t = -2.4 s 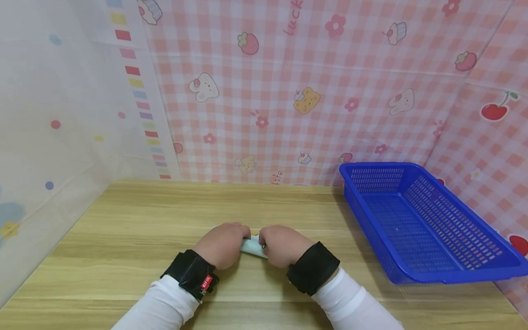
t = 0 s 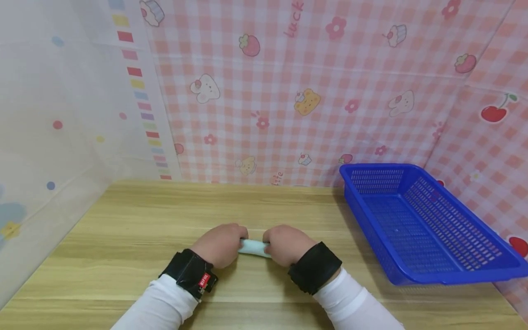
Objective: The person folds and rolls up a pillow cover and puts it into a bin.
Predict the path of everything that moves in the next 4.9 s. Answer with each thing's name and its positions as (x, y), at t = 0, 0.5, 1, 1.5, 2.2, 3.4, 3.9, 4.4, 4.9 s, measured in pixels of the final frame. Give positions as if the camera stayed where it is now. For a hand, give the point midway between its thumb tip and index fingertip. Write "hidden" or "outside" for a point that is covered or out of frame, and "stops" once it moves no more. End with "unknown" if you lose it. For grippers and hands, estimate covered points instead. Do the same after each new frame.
right hand: (266, 247) (265, 244) (265, 242) (264, 249) (264, 243) (269, 235) (266, 239) stops

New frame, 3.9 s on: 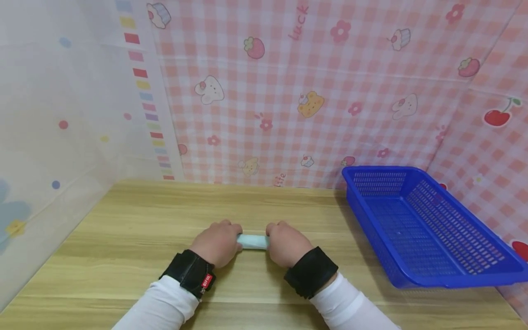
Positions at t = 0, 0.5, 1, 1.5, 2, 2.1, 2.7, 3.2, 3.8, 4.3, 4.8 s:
light blue pillow cover: (253, 242) (254, 242) (253, 244) (255, 245) (259, 243) (259, 243) (259, 243) (260, 241) (289, 208) (355, 179) (405, 184)
left hand: (241, 240) (241, 241) (240, 242) (244, 243) (253, 240) (254, 240) (246, 244) (245, 240) (242, 224) (236, 220) (236, 218)
right hand: (269, 240) (266, 241) (267, 243) (268, 245) (265, 244) (264, 244) (265, 248) (268, 244) (297, 216) (351, 189) (403, 192)

